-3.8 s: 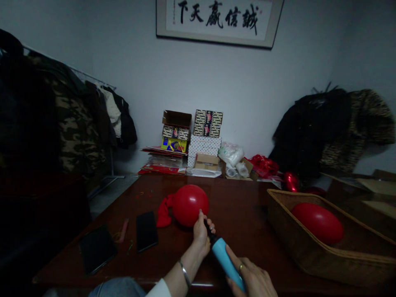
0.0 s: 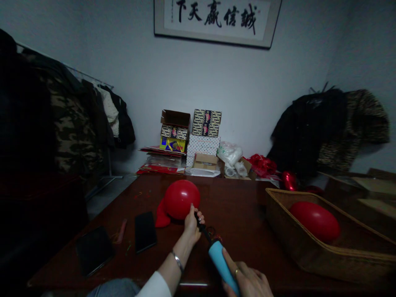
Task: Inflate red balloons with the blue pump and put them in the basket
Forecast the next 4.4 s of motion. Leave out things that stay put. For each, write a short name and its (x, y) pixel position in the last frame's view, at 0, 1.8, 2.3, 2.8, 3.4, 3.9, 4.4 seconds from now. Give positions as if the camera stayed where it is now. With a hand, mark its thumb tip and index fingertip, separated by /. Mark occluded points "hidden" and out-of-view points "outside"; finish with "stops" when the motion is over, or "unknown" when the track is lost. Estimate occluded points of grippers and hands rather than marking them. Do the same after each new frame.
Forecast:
blue hand pump: (220, 260) hidden hidden (223, 259) (219, 256) (232, 257) (243, 258)
left hand: (192, 203)/(195, 211) (196, 209)/(199, 219) (199, 210)/(202, 219) (202, 215)/(203, 222) (200, 212)/(201, 221) (197, 212)/(198, 219) (197, 214)/(198, 220)

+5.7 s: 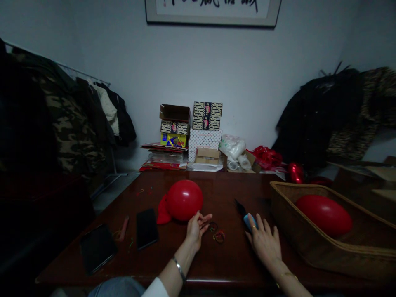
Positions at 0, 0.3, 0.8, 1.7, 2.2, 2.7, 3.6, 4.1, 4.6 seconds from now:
red balloon: (184, 200) (187, 200) (211, 201) (204, 220) (207, 207) (201, 225) (192, 231) stops
blue hand pump: (252, 225) (259, 233) stops
left hand: (200, 213)/(200, 220) (200, 208)/(199, 217) (207, 214)/(200, 223) (204, 212)/(208, 204) (200, 208)/(201, 200) (205, 220)/(210, 211) (197, 221)/(204, 214) (194, 217)/(200, 212) (194, 218)/(200, 212)
right hand: (250, 231)/(250, 216) (233, 218)/(234, 201) (207, 225)/(200, 201) (205, 223)/(211, 190) (204, 220)/(209, 195) (212, 230)/(210, 201) (200, 250)/(208, 205) (229, 230)/(227, 220) (226, 231)/(222, 231)

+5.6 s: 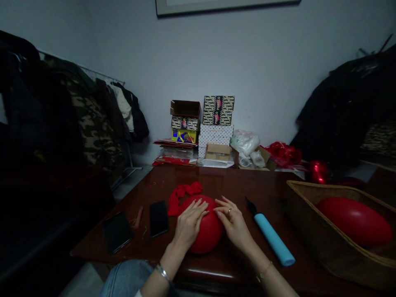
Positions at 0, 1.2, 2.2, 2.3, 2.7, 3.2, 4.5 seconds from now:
left hand: (204, 213)/(210, 205) (205, 217)/(213, 212) (203, 214)/(206, 197) (204, 214)/(207, 197) (201, 214)/(202, 198) (202, 218)/(206, 216) (204, 225)/(207, 224)
right hand: (218, 212)/(214, 212) (215, 211)/(210, 203) (207, 220)/(206, 206) (205, 219)/(203, 208) (204, 216)/(200, 214) (203, 219)/(202, 219) (206, 225)/(201, 226)

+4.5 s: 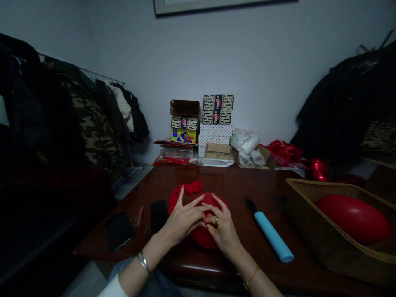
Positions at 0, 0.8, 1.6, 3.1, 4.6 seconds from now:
red balloon: (207, 221) (208, 222) (209, 224) (204, 233) (211, 238)
left hand: (204, 223)/(207, 222) (204, 222)/(208, 222) (208, 225)/(209, 223) (198, 214)/(206, 208) (206, 220)/(219, 214)
right hand: (205, 222)/(200, 224) (204, 226)/(202, 228) (203, 228)/(205, 231) (211, 217)/(209, 214) (212, 215)/(208, 216)

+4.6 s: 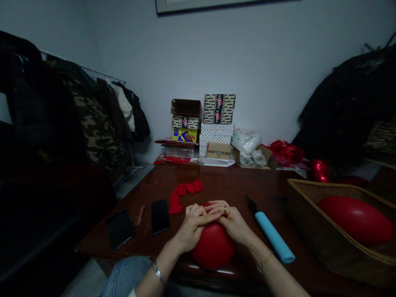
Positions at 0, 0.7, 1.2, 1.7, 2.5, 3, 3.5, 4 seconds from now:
red balloon: (212, 238) (215, 238) (208, 236) (209, 234) (211, 232) (210, 233) (203, 244) (206, 242)
left hand: (208, 219)/(220, 214) (205, 213)/(207, 210) (202, 210)/(203, 208) unknown
right hand: (213, 214)/(209, 216) (214, 210)/(207, 201) (205, 218)/(207, 203) (203, 219)/(202, 221) (201, 229)/(203, 230) (202, 232)/(200, 231) (210, 221)/(209, 222) (210, 218)/(208, 218)

